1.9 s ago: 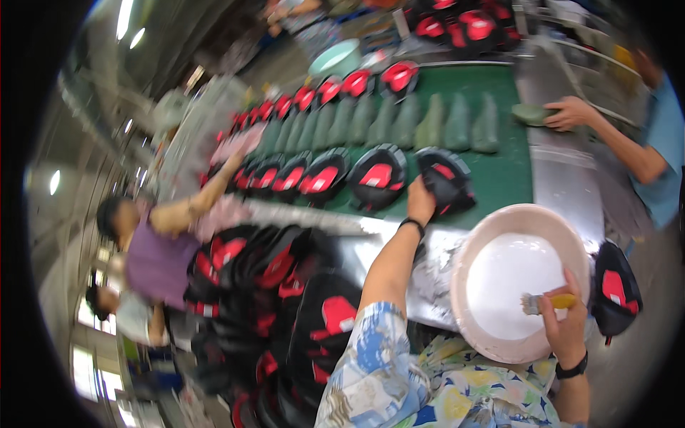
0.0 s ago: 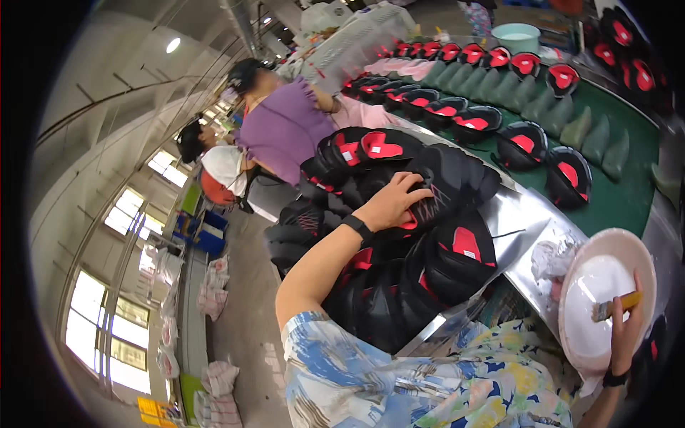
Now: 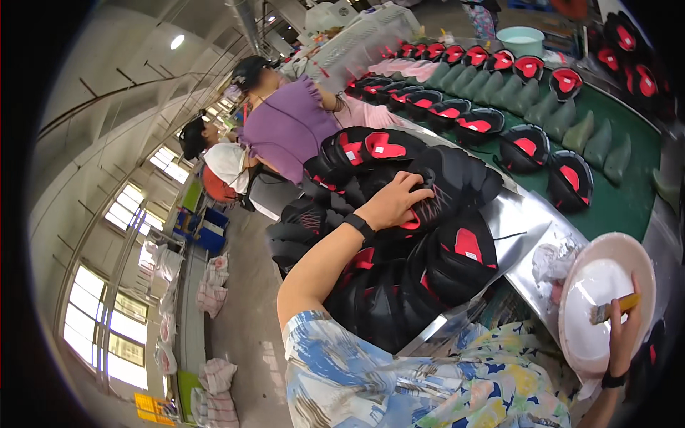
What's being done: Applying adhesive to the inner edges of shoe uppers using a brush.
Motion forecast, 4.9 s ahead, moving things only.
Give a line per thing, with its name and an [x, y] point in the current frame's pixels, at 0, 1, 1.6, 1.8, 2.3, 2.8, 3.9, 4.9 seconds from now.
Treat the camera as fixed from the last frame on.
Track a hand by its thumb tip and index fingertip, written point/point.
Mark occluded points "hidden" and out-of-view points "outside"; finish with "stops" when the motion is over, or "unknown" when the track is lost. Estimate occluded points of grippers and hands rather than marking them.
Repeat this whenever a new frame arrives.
yellow-handled glue brush: [615, 307] [621, 289] [643, 268] [628, 269] [642, 276] [600, 267] [631, 291] [623, 340]
black shoe upper with red lining: [431, 190] [542, 197] [592, 221] [601, 217] [579, 221] [549, 288] [568, 242] [616, 210]
left hand: [412, 208]/[435, 192] [534, 163]/[531, 149] [582, 193]/[582, 170] [584, 199]/[580, 172] [570, 205]/[575, 172] [567, 262]/[578, 247] [564, 208]/[568, 192] [525, 173]/[533, 160]
right hand: [622, 301]/[635, 274] [615, 294]/[621, 288] [644, 263]/[644, 272] [633, 263]/[628, 271] [641, 277]/[643, 276] [592, 278]/[601, 271] [625, 297]/[632, 294] [631, 338]/[630, 336]

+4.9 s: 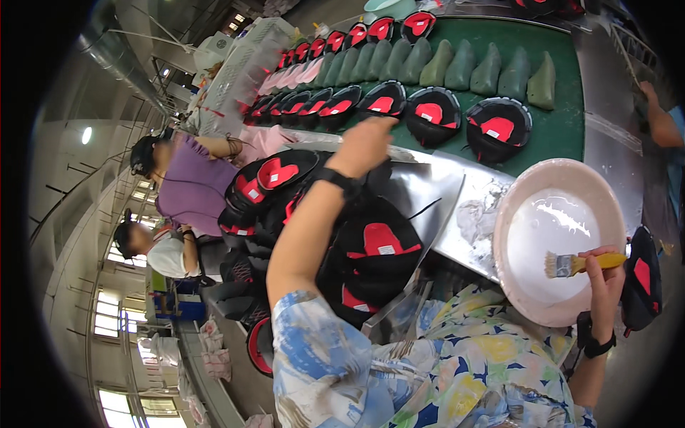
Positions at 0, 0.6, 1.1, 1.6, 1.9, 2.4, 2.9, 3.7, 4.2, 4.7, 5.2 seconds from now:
yellow-handled glue brush: [583, 262] [563, 253] [537, 224] [596, 210] [604, 188] [565, 215] [593, 220] [546, 204] [550, 212] [571, 222] [547, 254]
black shoe upper with red lining: hidden [358, 193] [270, 145] [471, 185] [512, 187] [519, 164] [487, 205] [495, 245] [490, 239] [485, 233] [466, 167]
left hand: [390, 139]/[396, 121] [334, 213]/[336, 190] [254, 145]/[258, 142] [452, 155]/[456, 147] [495, 161]/[498, 137] [485, 153]/[465, 116] [456, 175]/[464, 156] [479, 217]/[485, 210] [481, 196]/[489, 169] [469, 190]/[474, 163] [430, 146]/[428, 132]
right hand: [592, 256]/[591, 253] [568, 250]/[570, 248] [532, 229]/[541, 221] [594, 215]/[598, 204] [592, 197]/[602, 194] [568, 207]/[566, 210] [589, 226]/[595, 217] [539, 213]/[549, 208] [543, 230]/[554, 216] [561, 238]/[570, 231] [541, 266]/[550, 257]

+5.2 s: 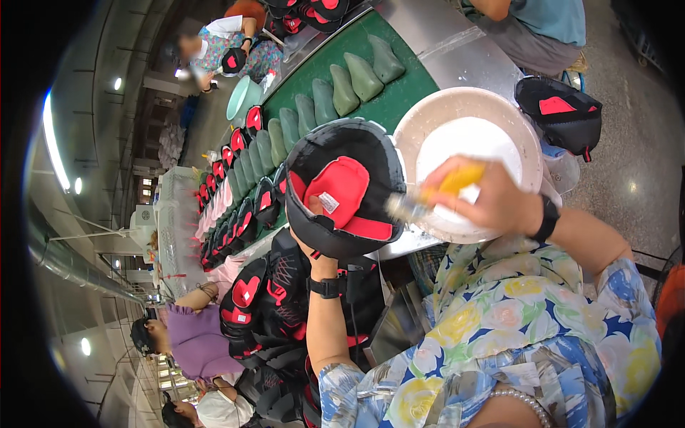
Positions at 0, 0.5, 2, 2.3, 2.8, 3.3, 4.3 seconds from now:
yellow-handled glue brush: [433, 193] [466, 150] [485, 167] [473, 173] [450, 162] [464, 131] [445, 154]
black shoe upper with red lining: [345, 188] [332, 185] [350, 144] stops
black shoe upper with red lining: hidden hidden [294, 273] [294, 269] [234, 280] [357, 198] [438, 126]
left hand: [315, 195]/[310, 186] [315, 210]/[308, 196] [308, 281]/[300, 253] [316, 287]/[302, 255] [249, 289]/[237, 277] [328, 192]/[315, 172] [357, 170]/[349, 155]
right hand: [437, 205]/[440, 192] [466, 155]/[471, 144] [482, 159]/[484, 157] [472, 173]/[476, 170] [448, 168]/[455, 159] [466, 136]/[467, 128] [440, 148]/[447, 153]

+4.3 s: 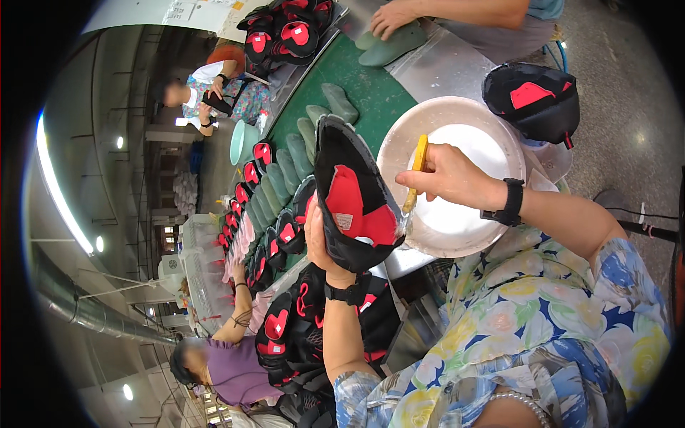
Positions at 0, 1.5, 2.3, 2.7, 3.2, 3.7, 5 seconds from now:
yellow-handled glue brush: [414, 182] [391, 197] [461, 180] [481, 170] [479, 167] [458, 149] [431, 145]
black shoe upper with red lining: [356, 196] [387, 272] [324, 198] [367, 149] [351, 164] stops
black shoe upper with red lining: hidden hidden hidden hidden [322, 281] [284, 285] [361, 184]
left hand: [334, 218]/[321, 208] [375, 232]/[376, 219] [331, 216]/[323, 207] [389, 166]/[377, 164] [313, 286]/[300, 264] [288, 284]/[283, 282] [342, 200]/[330, 188]
right hand: [405, 180]/[418, 179] [406, 208]/[404, 191] [464, 177]/[467, 169] [483, 163]/[484, 158] [476, 157]/[476, 152] [455, 155]/[462, 144] [424, 137]/[438, 136]

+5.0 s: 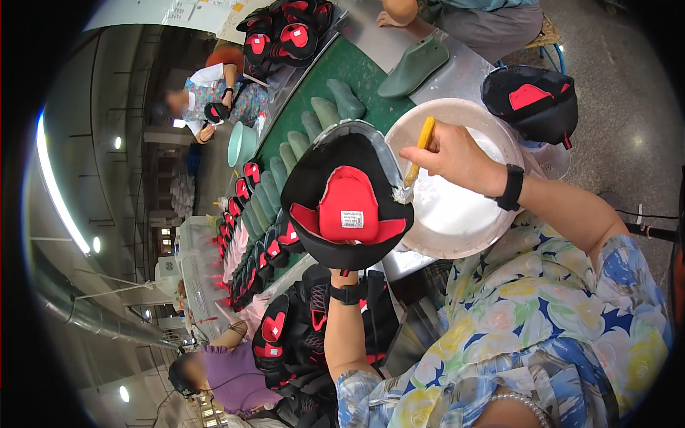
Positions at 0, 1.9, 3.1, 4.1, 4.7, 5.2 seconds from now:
yellow-handled glue brush: [416, 159] [409, 190] [471, 179] [465, 206] [467, 200] [456, 176]
black shoe upper with red lining: [348, 197] [364, 271] [358, 153] [344, 174] stops
black shoe upper with red lining: hidden hidden hidden hidden [349, 261] [364, 261]
left hand: [329, 214]/[317, 200] [342, 240]/[341, 222] [383, 184]/[385, 182] [407, 321]/[406, 283] [344, 291]/[337, 273] [374, 283]/[374, 264]
right hand: [409, 152]/[424, 150] [410, 202]/[407, 187] [474, 176]/[473, 167] [466, 202]/[466, 193] [469, 199]/[469, 189] [456, 176]/[462, 166]

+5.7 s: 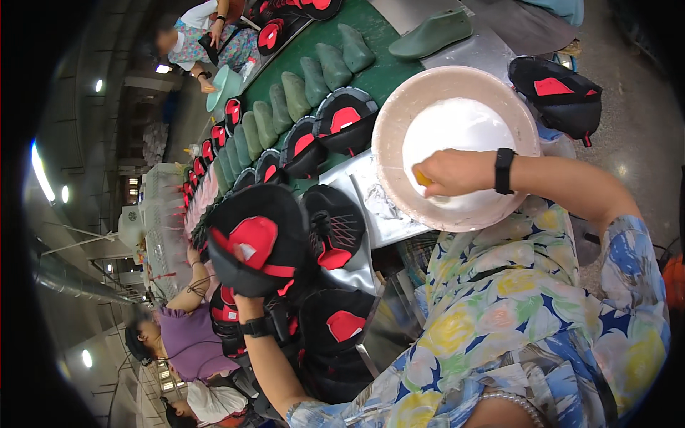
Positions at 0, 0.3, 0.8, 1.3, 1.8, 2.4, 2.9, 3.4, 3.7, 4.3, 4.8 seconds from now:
yellow-handled glue brush: [426, 181] [447, 117] [435, 94] [422, 146] [391, 195] [398, 155] [395, 151] [468, 145] [483, 151] [485, 154] [431, 160]
black shoe upper with red lining: [257, 241] [333, 216] [380, 146] [359, 131] [394, 242] [395, 222] [388, 230] [288, 148] [343, 106] [360, 104] [360, 104]
left hand: [243, 255]/[236, 238] [303, 208]/[297, 182] [320, 167]/[310, 145] [309, 181]/[280, 163] [361, 219]/[357, 197] [365, 212]/[358, 188] [337, 208]/[336, 185] [280, 175]/[279, 163] [343, 129]/[334, 120] [307, 231]/[310, 193] [340, 241]/[348, 218]
right hand: [432, 196]/[433, 180] [449, 125]/[449, 113] [427, 99]/[446, 88] [414, 138]/[428, 145] [410, 214]/[406, 203] [397, 168]/[403, 147] [400, 167]/[403, 146] [470, 145]/[477, 136] [484, 147]/[488, 142] [488, 147]/[491, 142] [431, 168]/[437, 154]

